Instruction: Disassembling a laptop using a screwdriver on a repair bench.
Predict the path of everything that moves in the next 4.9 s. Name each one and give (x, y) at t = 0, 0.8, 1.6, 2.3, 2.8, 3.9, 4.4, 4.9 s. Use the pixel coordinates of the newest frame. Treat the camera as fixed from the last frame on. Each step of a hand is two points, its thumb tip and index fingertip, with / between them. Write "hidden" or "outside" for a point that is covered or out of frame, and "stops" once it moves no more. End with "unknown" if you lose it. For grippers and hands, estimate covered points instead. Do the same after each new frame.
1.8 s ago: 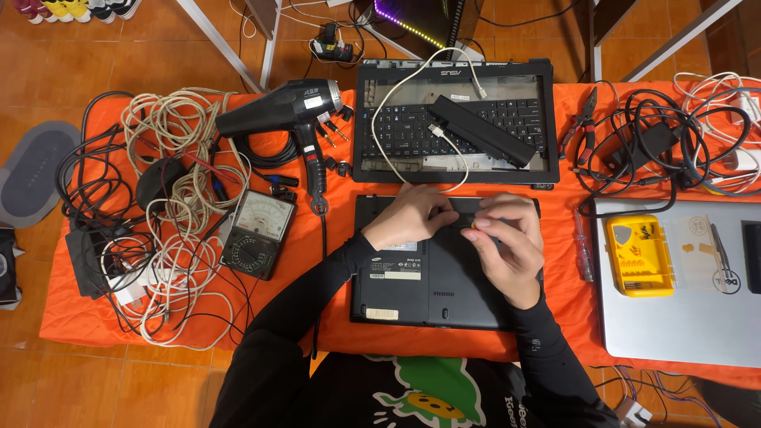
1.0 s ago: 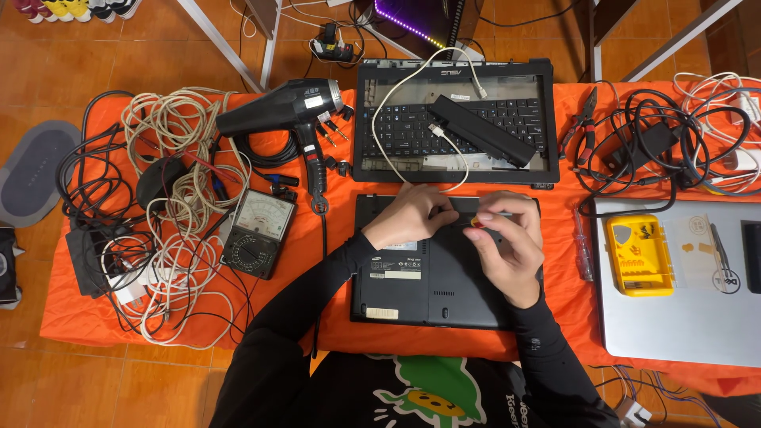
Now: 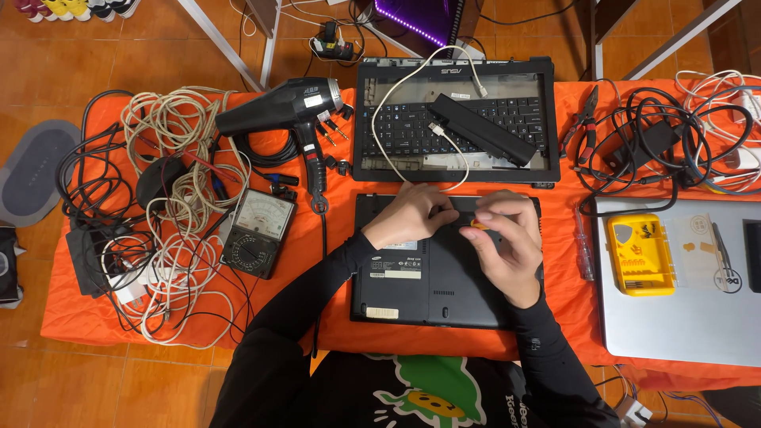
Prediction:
yellow and red handled screwdriver: (476, 222) (475, 219) (478, 219) (479, 219) (478, 219) (473, 221) (469, 221) (453, 197)
right hand: (464, 229)/(480, 213) (467, 227)/(482, 211) (476, 223)/(485, 208) (473, 226)/(485, 207) (469, 228)/(484, 206) (465, 227)/(481, 213) (461, 222)/(470, 208) (462, 205)/(461, 190)

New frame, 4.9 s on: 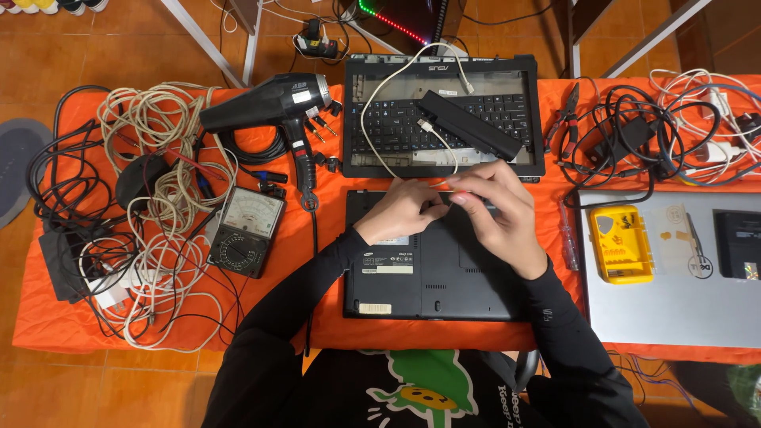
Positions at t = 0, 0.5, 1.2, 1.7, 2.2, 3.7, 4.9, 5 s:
yellow and red handled screwdriver: (447, 187) (460, 203) (468, 197) (466, 203) (463, 209) (469, 206) (682, 276) (673, 283)
left hand: (444, 212)/(432, 214) (444, 213)/(432, 215) (444, 212)/(432, 214) (446, 213)/(435, 215) (445, 215)/(436, 215) (441, 224)/(433, 226) (453, 230)/(442, 233) (447, 221)/(441, 217)
right hand: (456, 194)/(456, 179) (458, 203)/(459, 190) (471, 199)/(469, 178) (460, 208)/(464, 189) (455, 212)/(461, 198) (471, 208)/(477, 184) (730, 295)/(709, 290) (714, 302)/(707, 300)

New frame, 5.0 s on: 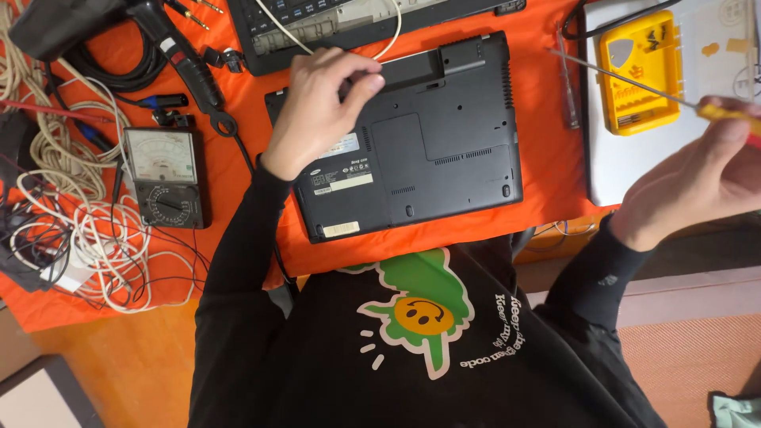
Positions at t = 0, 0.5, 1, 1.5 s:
yellow and red handled screwdriver: (684, 102) (575, 112) (531, 113) (533, 108)
left hand: (381, 84)/(375, 79) (249, 161)/(235, 137) (271, 188)/(264, 165) (296, 181)/(304, 169)
right hand: (734, 120)/(725, 116) (580, 141)/(583, 148) (540, 143)/(540, 133) (505, 147)/(518, 119)

